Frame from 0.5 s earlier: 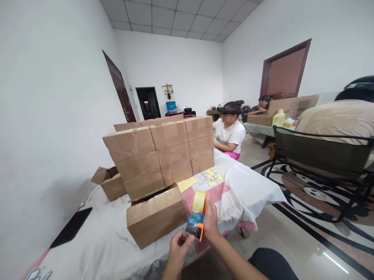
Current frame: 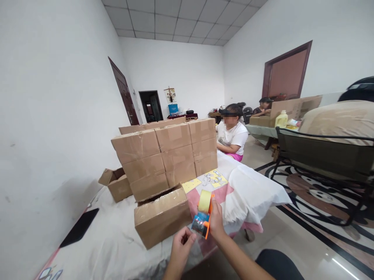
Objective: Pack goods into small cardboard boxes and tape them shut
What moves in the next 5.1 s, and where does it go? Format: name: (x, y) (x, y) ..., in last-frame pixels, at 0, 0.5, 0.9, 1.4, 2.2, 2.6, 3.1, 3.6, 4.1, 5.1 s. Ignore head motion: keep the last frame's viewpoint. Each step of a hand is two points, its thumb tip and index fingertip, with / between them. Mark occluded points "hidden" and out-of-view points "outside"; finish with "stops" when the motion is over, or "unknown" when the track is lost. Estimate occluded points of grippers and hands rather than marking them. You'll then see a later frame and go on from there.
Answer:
orange and blue tape dispenser: (203, 214) (203, 214) (203, 215) (201, 216) (205, 218) (203, 216) (201, 221) (197, 220) (200, 214) (200, 214)
left hand: (197, 234)/(190, 243) (195, 230)/(191, 243) (194, 230)/(190, 242) (194, 231)/(191, 243) (189, 226)/(193, 243) (190, 228)/(195, 245) (195, 242)/(183, 254) (190, 241)/(185, 253) (190, 238)/(190, 251) (189, 243)/(194, 252)
right hand: (212, 197)/(208, 202) (213, 197)/(209, 202) (212, 199)/(208, 204) (209, 196)/(207, 201) (208, 199)/(207, 204) (206, 198)/(205, 204) (199, 203)/(200, 208) (198, 201)/(200, 207) (200, 198)/(201, 203) (206, 199)/(203, 202)

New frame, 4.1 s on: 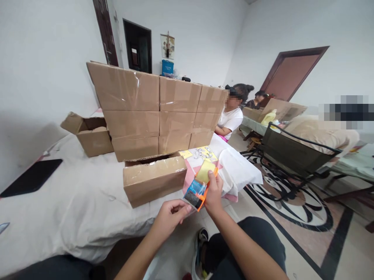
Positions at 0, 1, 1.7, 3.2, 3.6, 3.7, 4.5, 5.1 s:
orange and blue tape dispenser: (200, 185) (202, 185) (216, 175) (200, 168) stops
strip of clear tape: hidden hidden hidden hidden hidden hidden (173, 190) (170, 182)
left hand: (193, 207)/(188, 217) (193, 211)/(193, 218) (198, 215)/(193, 228) (156, 185)/(164, 184) (156, 186)/(164, 188) (159, 191)/(164, 192) (172, 190)/(177, 192) (152, 180)/(152, 172)
right hand: (209, 172)/(205, 176) (212, 173)/(207, 175) (228, 161)/(220, 163) (156, 252)/(155, 251) (153, 237)/(150, 229) (162, 219)/(159, 214) (177, 189)/(175, 194) (175, 181)/(173, 186)

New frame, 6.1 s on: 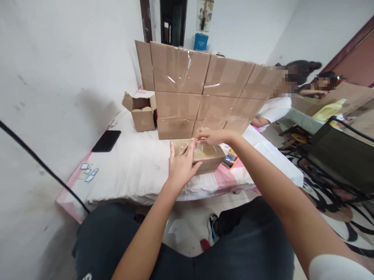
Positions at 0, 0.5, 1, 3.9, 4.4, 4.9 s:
small cardboard box: (199, 156) (198, 158) (196, 159) (285, 141) (259, 131) (259, 129)
left hand: (200, 161)/(194, 140) (199, 162)/(200, 152) (198, 163)/(199, 153) unknown
right hand: (199, 144)/(198, 146) (194, 145)/(194, 147) (206, 147)/(208, 139) (289, 150)/(317, 145) (251, 141)/(264, 136) (191, 123)/(189, 124)

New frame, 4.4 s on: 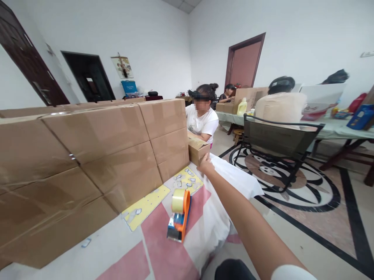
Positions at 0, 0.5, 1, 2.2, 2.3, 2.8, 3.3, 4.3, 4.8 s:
red snack bag: hidden hidden hidden outside outside (143, 256) (150, 262) (160, 254) (112, 197)
right hand: (195, 167)/(205, 154) (69, 219)/(69, 220) outside/(7, 225) outside outside (141, 233)/(149, 219) (141, 261)/(157, 245) (145, 240)/(154, 229) outside/(102, 206)

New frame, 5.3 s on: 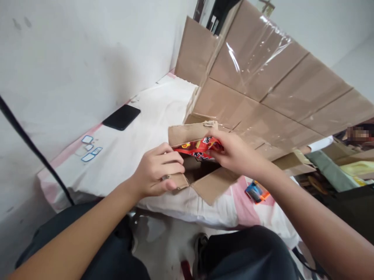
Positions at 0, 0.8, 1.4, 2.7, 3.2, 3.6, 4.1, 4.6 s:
orange and blue tape dispenser: (257, 191) (257, 191) (257, 191) (257, 191) (257, 191) (258, 187) (263, 186) (259, 204)
small cardboard box: (200, 163) (206, 165) (213, 166) (208, 166) (211, 167) (219, 172) (225, 176) (223, 179)
red snack bag: (198, 149) (202, 167) (202, 167) hidden hidden hidden hidden hidden
left hand: (176, 187)/(185, 175) (171, 174)/(187, 162) (188, 150)/(186, 139) (188, 159)/(197, 145) (195, 149)/(190, 134) (211, 177)/(216, 166) (214, 179)/(224, 171) (278, 232)/(260, 224)
right hand: (210, 151)/(203, 145) (239, 152)/(235, 147) (250, 162)/(236, 157) (234, 163)/(231, 152) (288, 184)/(294, 179) (267, 185)/(266, 187) (274, 186)/(268, 188) (281, 220)/(272, 212)

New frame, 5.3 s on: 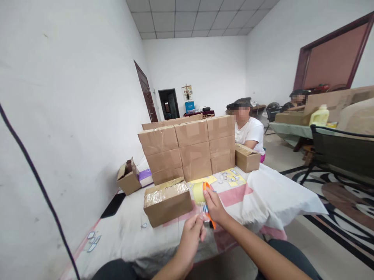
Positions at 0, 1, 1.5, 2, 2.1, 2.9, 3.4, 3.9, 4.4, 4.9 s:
orange and blue tape dispenser: (203, 203) (207, 199) (210, 202) (214, 208) (214, 208) (214, 207) (214, 210) (217, 191) (212, 198) (212, 198)
strip of clear tape: hidden hidden hidden hidden hidden hidden hidden hidden (191, 221) (183, 215)
left hand: (204, 212)/(209, 225) (204, 210)/(208, 219) (207, 218)/(205, 236) (210, 224)/(211, 236) (210, 224)/(210, 235) (213, 226)/(208, 237) (217, 234)/(212, 247) (221, 243)/(218, 250) (190, 215)/(189, 216) (183, 215)/(182, 213)
right hand: (204, 190)/(203, 198) (210, 181)/(209, 189) (216, 185)/(214, 193) (221, 190)/(217, 196) (220, 189)/(216, 195) (221, 188)/(217, 194) (221, 190)/(217, 196) (219, 177)/(221, 183) (210, 192)/(211, 191) (185, 216)/(183, 212)

